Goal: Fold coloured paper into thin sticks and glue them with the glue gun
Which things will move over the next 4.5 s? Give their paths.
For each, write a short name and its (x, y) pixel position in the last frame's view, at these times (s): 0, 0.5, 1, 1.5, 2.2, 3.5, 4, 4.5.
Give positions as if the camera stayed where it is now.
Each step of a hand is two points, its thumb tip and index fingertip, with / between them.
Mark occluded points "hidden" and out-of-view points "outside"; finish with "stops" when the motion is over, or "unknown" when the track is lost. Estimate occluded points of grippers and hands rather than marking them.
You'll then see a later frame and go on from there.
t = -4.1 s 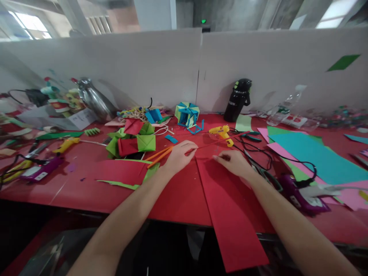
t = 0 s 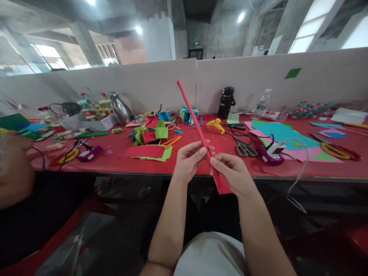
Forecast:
thin red paper stick: (200, 134) (205, 146) (229, 150) stops
red paper sheet: (221, 178) (221, 178) (222, 164) (206, 149) (209, 163) (206, 163) stops
left hand: (207, 150)/(208, 142) (203, 146)/(202, 146) (220, 176)/(211, 172) (205, 163)/(206, 159) (191, 155)/(194, 151) (204, 160)/(202, 159) (208, 172)/(206, 164) (206, 177)/(202, 166)
right hand: (212, 160)/(211, 166) (211, 157)/(210, 158) (236, 156)/(238, 152) (211, 184)/(207, 162) (234, 159)/(230, 157) (207, 161)/(214, 162) (211, 169)/(207, 164) (230, 171)/(229, 164)

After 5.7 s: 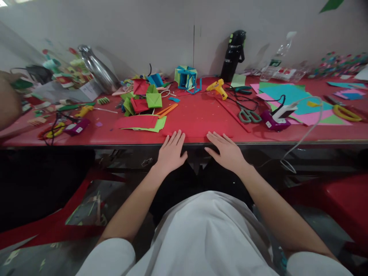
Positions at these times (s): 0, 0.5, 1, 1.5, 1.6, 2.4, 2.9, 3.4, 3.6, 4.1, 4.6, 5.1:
left hand: (187, 151)/(185, 133) (180, 144)/(181, 136) (177, 142)/(180, 142) (177, 137)/(181, 140) (177, 136)/(181, 139) (183, 142)/(188, 139) (186, 154)/(191, 137) (181, 152)/(187, 134) (183, 150)/(192, 133) (173, 149)/(173, 133) (182, 144)/(188, 143) (179, 140)/(187, 140)
right hand: (209, 148)/(207, 135) (216, 141)/(211, 135) (219, 142)/(216, 143) (220, 136)/(217, 139) (220, 136)/(217, 138) (217, 138)/(206, 134) (202, 148)/(201, 135) (228, 144)/(229, 135) (214, 144)/(215, 131) (212, 145)/(213, 134) (215, 144)/(214, 139) (218, 136)/(216, 139)

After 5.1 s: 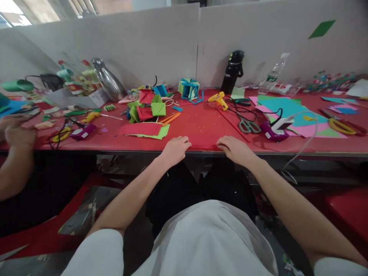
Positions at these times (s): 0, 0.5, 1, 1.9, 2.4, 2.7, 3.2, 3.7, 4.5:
left hand: (182, 148)/(189, 148) (184, 154)/(191, 148) (181, 150)/(188, 149) (187, 148)/(190, 148) (198, 147)/(198, 149) (196, 149)/(194, 150) (185, 149)/(182, 151) (183, 147)/(180, 149) (190, 151)/(197, 143)
right hand: (220, 145)/(218, 148) (218, 155)/(211, 148) (222, 149)/(216, 150) (215, 149)/(212, 149) (207, 147)/(207, 149) (212, 150)/(213, 150) (217, 148)/(221, 151) (221, 146)/(227, 150) (213, 154)/(202, 143)

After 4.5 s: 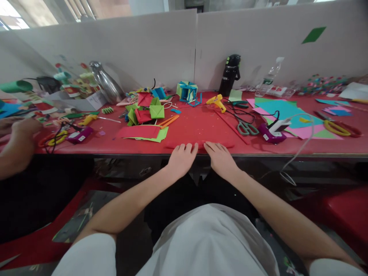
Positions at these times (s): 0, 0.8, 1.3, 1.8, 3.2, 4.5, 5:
yellow glue gun: (217, 101) (217, 101) (217, 101) (217, 101) (217, 101) (217, 95) (192, 122)
left hand: (189, 154)/(196, 146) (178, 164)/(181, 146) (175, 153)/(178, 152) (177, 148)/(176, 150) (174, 154)/(177, 149) (185, 147)/(185, 140) (184, 147)/(184, 140)
right hand: (213, 157)/(201, 146) (219, 158)/(218, 145) (229, 155)/(223, 153) (227, 147)/(228, 149) (227, 152)/(222, 149) (217, 105)/(220, 103) (193, 130)/(195, 129)

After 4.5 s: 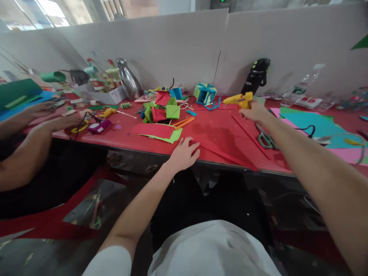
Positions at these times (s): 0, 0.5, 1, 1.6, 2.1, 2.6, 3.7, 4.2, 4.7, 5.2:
yellow glue gun: (240, 100) (210, 126) (207, 128) (211, 128) (215, 131) (222, 134) (226, 138) (226, 138) (228, 139) (230, 139)
right hand: (238, 111)/(241, 109) (208, 134)/(210, 133) (205, 135)/(208, 135) (210, 136)/(214, 136) (215, 138)/(220, 137) (221, 143)/(228, 141) (222, 148)/(229, 147) (221, 146)/(229, 146) (223, 147)/(235, 148) unknown

